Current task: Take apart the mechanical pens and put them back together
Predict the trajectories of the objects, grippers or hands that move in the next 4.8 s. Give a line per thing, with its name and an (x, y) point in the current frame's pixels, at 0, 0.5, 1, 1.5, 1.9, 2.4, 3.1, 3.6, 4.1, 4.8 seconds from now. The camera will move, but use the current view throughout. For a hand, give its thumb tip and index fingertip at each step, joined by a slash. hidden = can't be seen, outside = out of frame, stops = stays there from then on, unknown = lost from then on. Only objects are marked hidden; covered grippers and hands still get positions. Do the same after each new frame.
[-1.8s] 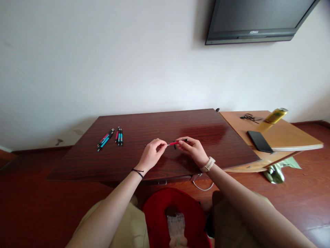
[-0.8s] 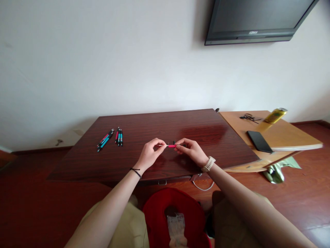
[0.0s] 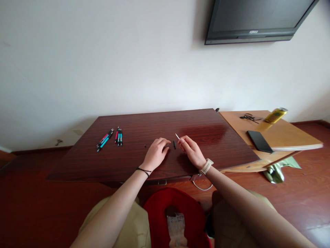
pink mechanical pen: (180, 141) (181, 142) (177, 148) (175, 149) (174, 151) (173, 152) (178, 146) (182, 144) (178, 147) (175, 149)
black pen grip section: (174, 145) (174, 145) (174, 145) (174, 145) (174, 145) (174, 145) (174, 145) (177, 145) (170, 148) (161, 149)
left hand: (168, 147)/(172, 144) (165, 146)/(169, 148) (165, 147)/(166, 149) (163, 148)/(163, 147) (164, 150)/(164, 148) (168, 152)/(169, 151) (165, 145)/(173, 137) (173, 146)/(177, 147) (168, 150)/(170, 150) (163, 150)/(164, 149)
right hand: (181, 140)/(179, 145) (182, 142)/(181, 146) (177, 149)/(176, 150) (175, 151)/(174, 152) (174, 151)/(172, 153) (173, 154)/(172, 154) (178, 147)/(177, 149) (182, 145)/(181, 147) (178, 148)/(178, 150) (175, 150)/(174, 153)

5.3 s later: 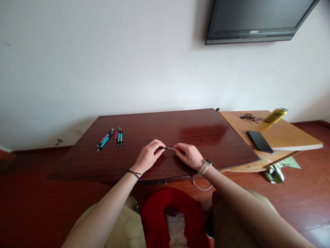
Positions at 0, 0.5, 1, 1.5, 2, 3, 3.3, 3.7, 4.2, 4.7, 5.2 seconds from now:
pink mechanical pen: (175, 149) (174, 151) (176, 149) (174, 149) (174, 148) (171, 144) stops
left hand: (164, 149)/(165, 149) (168, 151)/(170, 151) (169, 151)/(170, 149) (168, 150)/(169, 148) (165, 147)/(165, 148) (161, 144)/(161, 145) stops
right hand: (176, 150)/(174, 152) (174, 152)/(173, 153) (175, 152)/(172, 148) (173, 150)/(173, 150) (173, 150)/(172, 148) (176, 146)/(176, 143) (178, 143)/(176, 144) stops

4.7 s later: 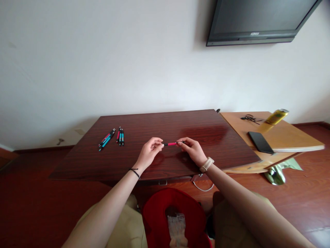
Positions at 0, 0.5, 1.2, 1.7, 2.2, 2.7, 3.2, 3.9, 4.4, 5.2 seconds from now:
pink mechanical pen: (173, 144) (173, 144) (172, 144) (172, 144) (171, 144) (175, 139) (175, 139) (177, 141) (185, 145) (185, 145)
black pen grip section: (165, 145) (165, 144) (164, 144) (164, 144) (163, 144) (167, 138) (167, 139) (170, 143) (182, 152) (180, 153)
left hand: (163, 146)/(162, 143) (163, 147)/(163, 144) (163, 146)/(162, 144) (163, 146)/(163, 144) (163, 145)/(163, 145) (157, 146)/(156, 135) (148, 146)/(149, 143) (148, 146)/(149, 147) stops
right hand: (179, 143)/(178, 143) (179, 143)/(178, 143) (178, 145)/(177, 143) (179, 143)/(177, 143) (178, 145)/(176, 144) (182, 140)/(180, 140) (182, 140)/(181, 140) (183, 139)/(183, 138) (188, 136)/(193, 132) (188, 136)/(192, 133)

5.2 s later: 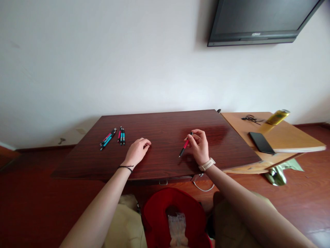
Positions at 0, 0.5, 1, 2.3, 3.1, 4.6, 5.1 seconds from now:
pink mechanical pen: (186, 145) (185, 143) (178, 141) (175, 143) (173, 145) (169, 141) (169, 142)
black pen grip section: (181, 152) (178, 148) (171, 141) (167, 144) (165, 145) (161, 141) (160, 141)
left hand: (148, 145)/(151, 146) (158, 145)/(157, 145) (160, 145)/(159, 142) (163, 145)/(162, 143) (163, 146)/(161, 144) (158, 142)/(156, 141) (157, 142)/(156, 141)
right hand: (189, 136)/(193, 133) (190, 136)/(193, 132) (185, 139)/(187, 134) (181, 143)/(181, 138) (179, 143)/(177, 143) unknown

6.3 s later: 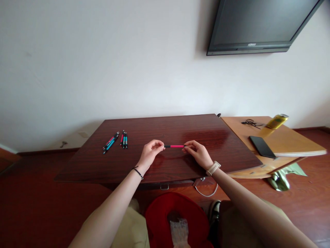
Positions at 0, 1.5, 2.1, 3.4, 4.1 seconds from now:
right hand: (186, 148)/(185, 146) (184, 146)/(183, 144) (184, 146)/(183, 147) (186, 143)/(189, 155) (184, 147)/(183, 143)

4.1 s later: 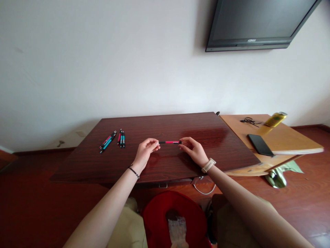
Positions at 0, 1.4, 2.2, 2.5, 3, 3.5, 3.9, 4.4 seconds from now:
pink mechanical pen: (170, 143) (171, 144) (170, 145) (171, 147) (175, 141) (209, 130) (217, 134) (217, 135)
black pen grip section: (162, 143) (163, 144) (161, 144) (162, 145) (168, 136) (203, 124) (212, 129) (213, 130)
small metal pen tip: (158, 143) (159, 143) (158, 143) (158, 145) (164, 133) (199, 121) (210, 126) (211, 128)
left hand: (159, 143)/(158, 143) (159, 143)/(159, 143) (158, 144)/(157, 143) (158, 144)/(158, 144) (159, 144)/(158, 142) (155, 145)/(156, 144) (152, 146)/(154, 145) (152, 147)/(153, 146)
right hand: (181, 146)/(180, 141) (183, 144)/(183, 150) (180, 147)/(179, 151) (178, 152)/(175, 145) (181, 149)/(180, 145) (214, 134)/(214, 135) (220, 139)/(221, 139) (219, 139)/(222, 140)

